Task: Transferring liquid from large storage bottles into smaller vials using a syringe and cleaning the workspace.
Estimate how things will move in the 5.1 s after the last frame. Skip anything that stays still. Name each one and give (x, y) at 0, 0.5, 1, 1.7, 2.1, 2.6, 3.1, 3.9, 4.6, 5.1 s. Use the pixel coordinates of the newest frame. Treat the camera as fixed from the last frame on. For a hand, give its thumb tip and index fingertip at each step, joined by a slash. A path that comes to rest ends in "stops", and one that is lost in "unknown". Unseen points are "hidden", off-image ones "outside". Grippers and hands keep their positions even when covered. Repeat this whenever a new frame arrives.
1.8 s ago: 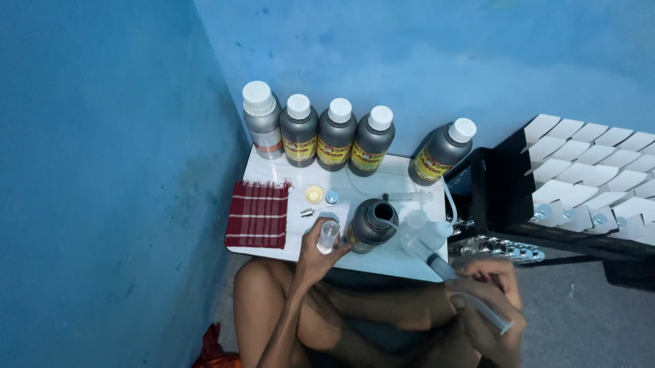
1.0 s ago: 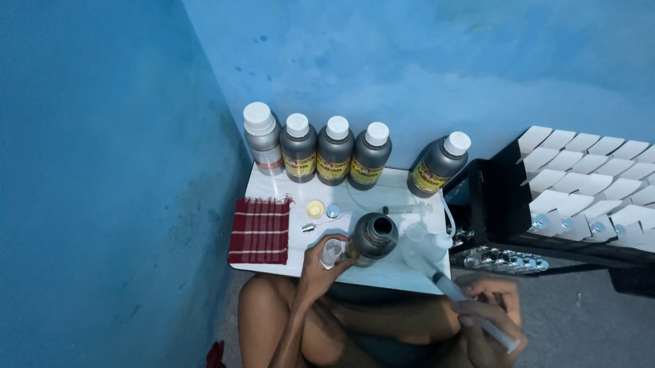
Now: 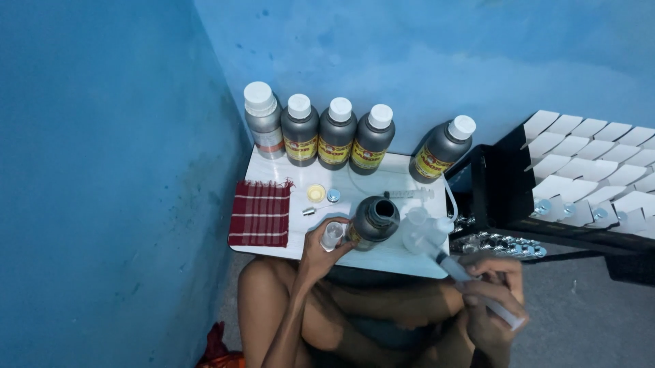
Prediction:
large plastic syringe with tube: (478, 287) (476, 286) (478, 283) (487, 284) (515, 264) (528, 246) (506, 244) (492, 267) (493, 277) (488, 280)
small clear glass vial: (332, 236) (331, 237) (331, 238) (331, 239) (329, 239) (328, 238) (326, 235) (353, 258) stops
left hand: (355, 247)/(350, 225) (353, 249)/(349, 227) (354, 250)/(349, 228) (353, 250)/(349, 230) (352, 250)/(348, 230) (351, 248)/(346, 229) (344, 241)/(339, 233) (373, 269)/(370, 254) (377, 272)/(375, 252) (378, 271)/(375, 254)
right hand: (463, 289)/(459, 286) (465, 287)/(461, 284) (464, 282)/(461, 276) (473, 279)/(470, 273) (530, 269)/(523, 262) (576, 250)/(551, 243) (604, 273)/(512, 266) (591, 299)/(499, 286) (559, 289)/(552, 275) (557, 314)/(552, 281)

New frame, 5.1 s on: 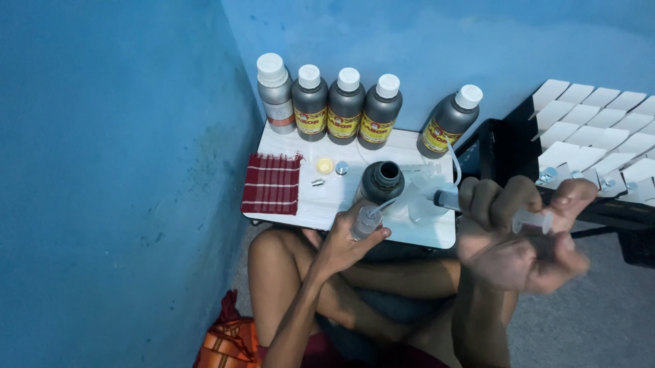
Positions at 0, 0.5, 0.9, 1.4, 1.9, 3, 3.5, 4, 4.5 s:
large plastic syringe with tube: (491, 210) (492, 165) (434, 143) (413, 120) (418, 114) (410, 107) (407, 119) (392, 157) (394, 161)
small clear glass vial: (366, 222) (344, 205) (336, 199) stops
left hand: (387, 231)/(384, 216) (364, 211)/(356, 199) (361, 201)/(348, 198) (362, 202)/(348, 204) (362, 203)/(348, 204) (362, 204)/(348, 203) (369, 216)/(348, 203) (365, 210)/(346, 201) (365, 210)/(346, 201)
right hand: (557, 234)/(554, 205) (544, 191)/(547, 164) (458, 144)/(453, 126) (427, 106)/(402, 103) (445, 95)/(412, 95) (432, 70)/(410, 107) (431, 104)/(400, 109) (397, 150)/(378, 152) (402, 153)/(379, 154)

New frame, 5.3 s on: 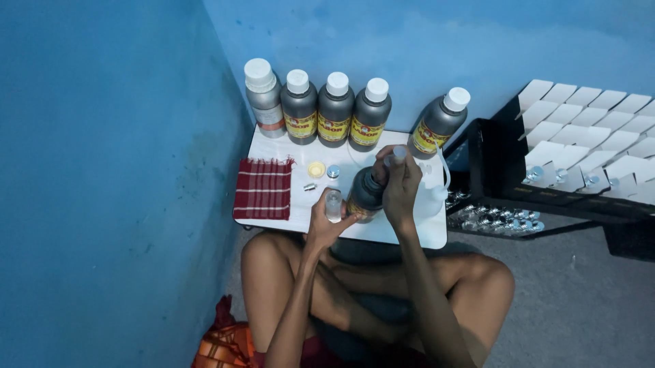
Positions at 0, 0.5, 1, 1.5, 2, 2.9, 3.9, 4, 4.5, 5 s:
right hand: (405, 154)/(378, 158) (402, 154)/(376, 161) (402, 152)/(375, 160) (401, 148)/(374, 161) (405, 147)/(378, 165) (398, 133)/(369, 160) (414, 132)/(374, 160) (414, 133)/(374, 160) (415, 130)/(375, 159) (413, 125)/(375, 153)

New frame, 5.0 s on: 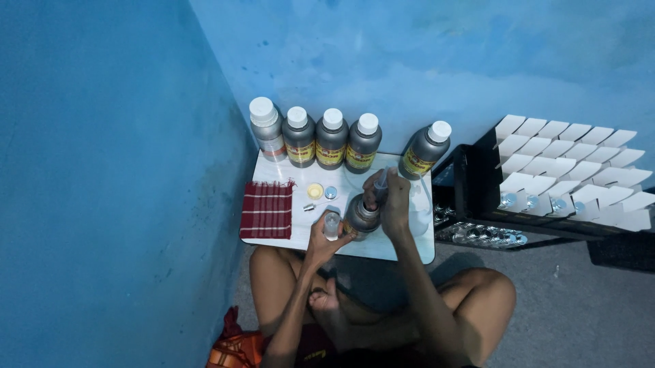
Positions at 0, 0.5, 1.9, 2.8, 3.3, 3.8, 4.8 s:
large plastic syringe with tube: (381, 185) (389, 179) (434, 221) (458, 227) (449, 219) (469, 216) (492, 254)
small clear glass vial: (332, 226) (331, 226) (327, 228) (329, 233) (328, 231) (323, 223) (358, 236)
left hand: (355, 234)/(340, 230) (353, 234)/(338, 231) (351, 236)/(337, 230) (348, 242)/(340, 236) (348, 240)/(341, 234) (331, 234)/(337, 221) (369, 250)/(368, 223)
right hand: (397, 165)/(365, 188) (415, 165)/(374, 176) (484, 241)/(409, 223) (517, 253)/(439, 235) (507, 241)/(433, 230) (531, 251)/(458, 230) (571, 302)/(483, 273)

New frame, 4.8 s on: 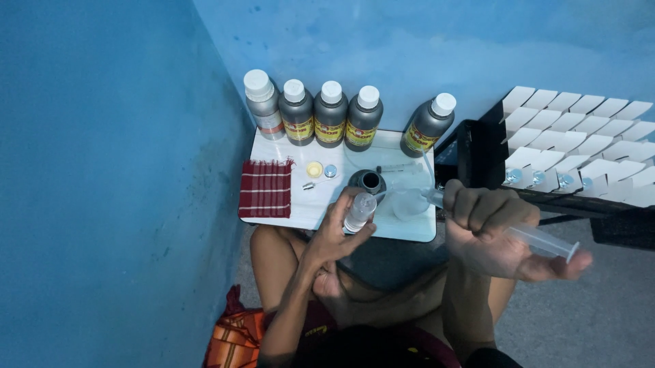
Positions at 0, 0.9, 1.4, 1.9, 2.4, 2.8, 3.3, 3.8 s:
large plastic syringe with tube: (499, 223) (497, 221) (492, 224) (456, 188) (402, 166) (402, 148) (409, 134) (411, 137)
small clear glass vial: (359, 212) (367, 213) (366, 211) (337, 205) stops
left hand: (371, 225)/(370, 198) (379, 223)/(374, 200) (380, 221)/(373, 203) (357, 210)/(350, 195) (359, 212)/(346, 184) stops
right hand: (583, 269)/(490, 242) (553, 244)/(563, 216) (547, 271)/(546, 208) (471, 219)/(477, 186) (411, 164)/(386, 164) (419, 143)/(387, 125) (438, 126)/(396, 142) (446, 124)/(400, 146)

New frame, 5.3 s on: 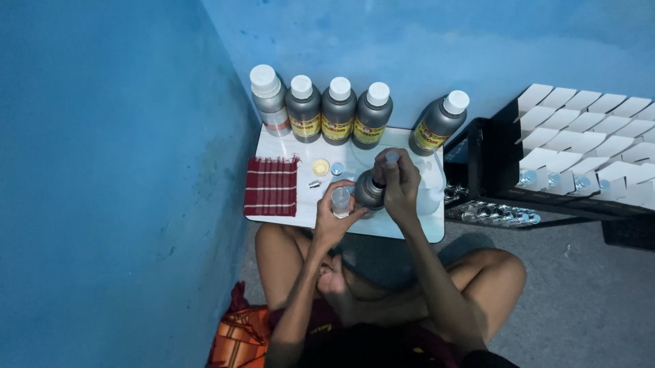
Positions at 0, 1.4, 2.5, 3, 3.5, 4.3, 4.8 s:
large plastic syringe with tube: (388, 166) (393, 161) (395, 162) (417, 144) (391, 171) (418, 152) (445, 169)
right hand: (394, 157)/(376, 161) (406, 151)/(382, 156) (404, 141)/(380, 161) (443, 131)/(398, 146) (401, 163)/(372, 173) (447, 147)/(405, 152) (492, 167)/(427, 168)

